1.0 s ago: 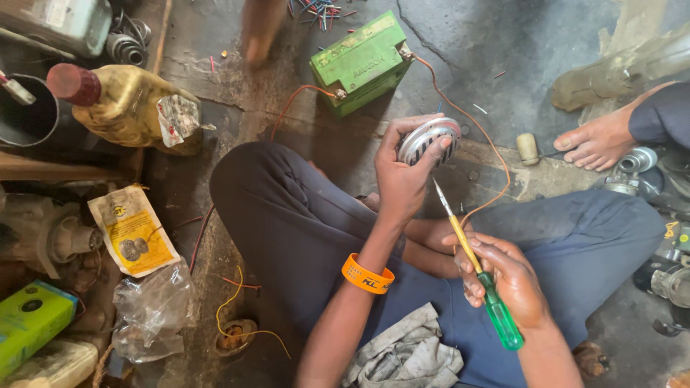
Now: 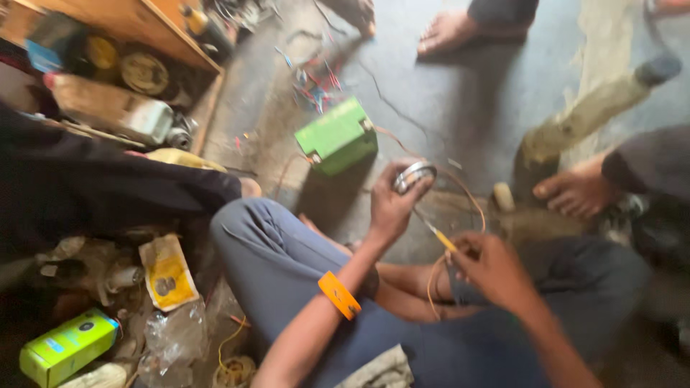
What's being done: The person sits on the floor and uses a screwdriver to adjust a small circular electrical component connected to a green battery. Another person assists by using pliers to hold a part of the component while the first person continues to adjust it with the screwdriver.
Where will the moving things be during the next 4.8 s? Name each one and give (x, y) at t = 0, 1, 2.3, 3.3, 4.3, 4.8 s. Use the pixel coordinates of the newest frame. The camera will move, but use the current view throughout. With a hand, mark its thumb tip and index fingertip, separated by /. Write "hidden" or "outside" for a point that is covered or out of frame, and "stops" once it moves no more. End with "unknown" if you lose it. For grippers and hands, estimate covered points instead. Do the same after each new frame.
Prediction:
small round metal horn: (414, 178) (420, 181) (424, 176) (427, 177) stops
screwdriver with green handle and yellow shaft: (450, 246) (458, 245) (466, 219) stops
left hand: (431, 182)/(422, 168) (435, 182)/(425, 169) (433, 167)/(423, 165) (437, 167)/(426, 167) stops
right hand: (455, 255)/(452, 253) (454, 239)/(451, 239) (439, 207)/(446, 203) stops

